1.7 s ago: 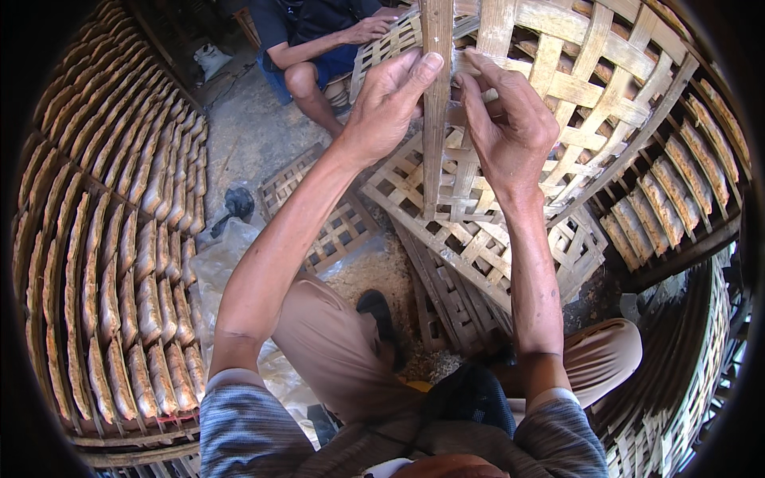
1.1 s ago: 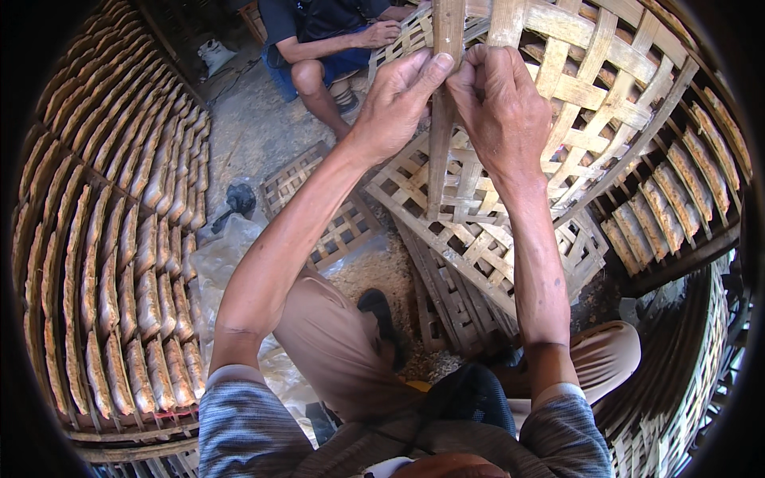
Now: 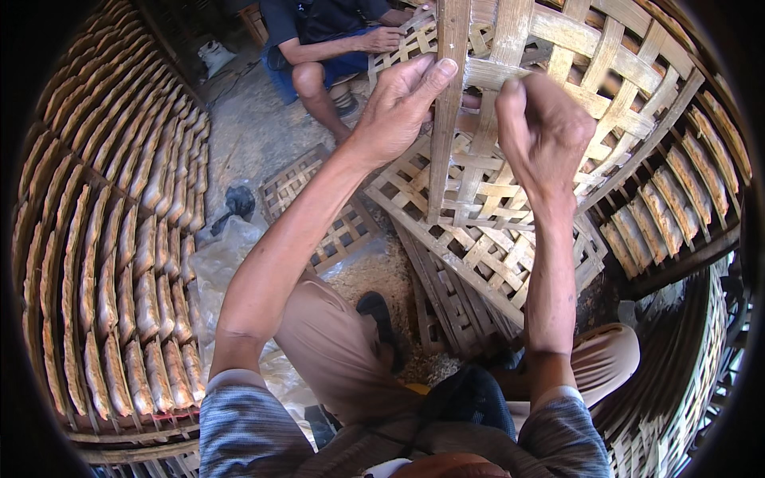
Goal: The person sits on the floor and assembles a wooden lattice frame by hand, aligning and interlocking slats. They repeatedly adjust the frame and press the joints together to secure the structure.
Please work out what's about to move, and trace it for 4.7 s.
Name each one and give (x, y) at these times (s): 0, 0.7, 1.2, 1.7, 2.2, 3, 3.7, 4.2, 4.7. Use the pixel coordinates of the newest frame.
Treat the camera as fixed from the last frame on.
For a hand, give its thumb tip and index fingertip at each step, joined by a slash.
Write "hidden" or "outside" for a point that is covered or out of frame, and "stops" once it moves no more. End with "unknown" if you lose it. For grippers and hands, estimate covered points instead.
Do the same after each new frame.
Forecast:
woven bamboo lattice frame: (574, 111) (571, 115) (568, 110) (568, 108) (566, 110) stops
left hand: (451, 64)/(467, 76) (447, 64)/(464, 75) (447, 59)/(466, 67) (449, 62)/(466, 67) (446, 60)/(462, 62) (446, 57)/(466, 66) (437, 57)/(457, 64) (445, 58)/(465, 64) (447, 57)/(467, 65)
right hand: (486, 89)/(501, 113) (501, 58)/(502, 70) (465, 100)/(466, 86) (471, 95)/(469, 75) (470, 106)/(477, 110) (465, 99)/(474, 107) (462, 95)/(454, 89) (463, 119)/(463, 100) (460, 129)/(463, 129)

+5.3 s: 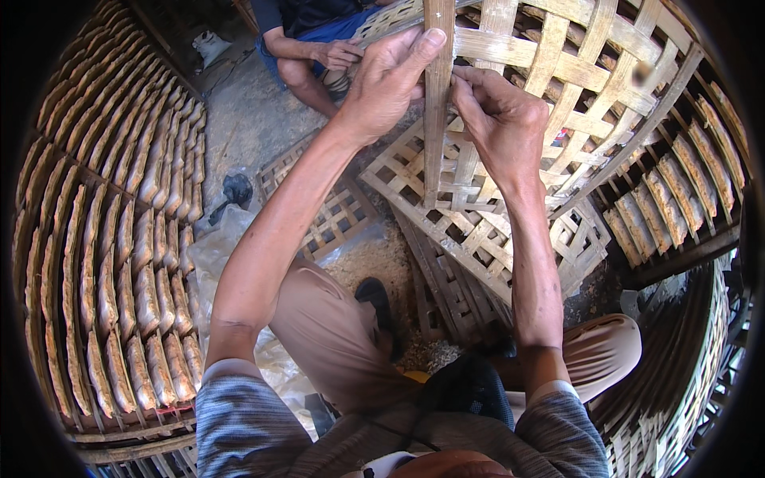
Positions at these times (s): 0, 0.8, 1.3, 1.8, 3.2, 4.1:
woven bamboo lattice frame: (559, 88) (560, 88) (561, 88) (554, 82) (549, 78) (536, 95)
left hand: (434, 35)/(456, 43) (436, 40)/(454, 35) (435, 34)/(457, 39) (437, 31)/(458, 38) (438, 24)/(455, 30) (435, 24)/(456, 24)
right hand: (457, 89)/(457, 73) (463, 95)/(462, 82) (451, 99)/(452, 102) (481, 121)/(483, 117) (459, 155)/(460, 150) (449, 163)/(447, 160)

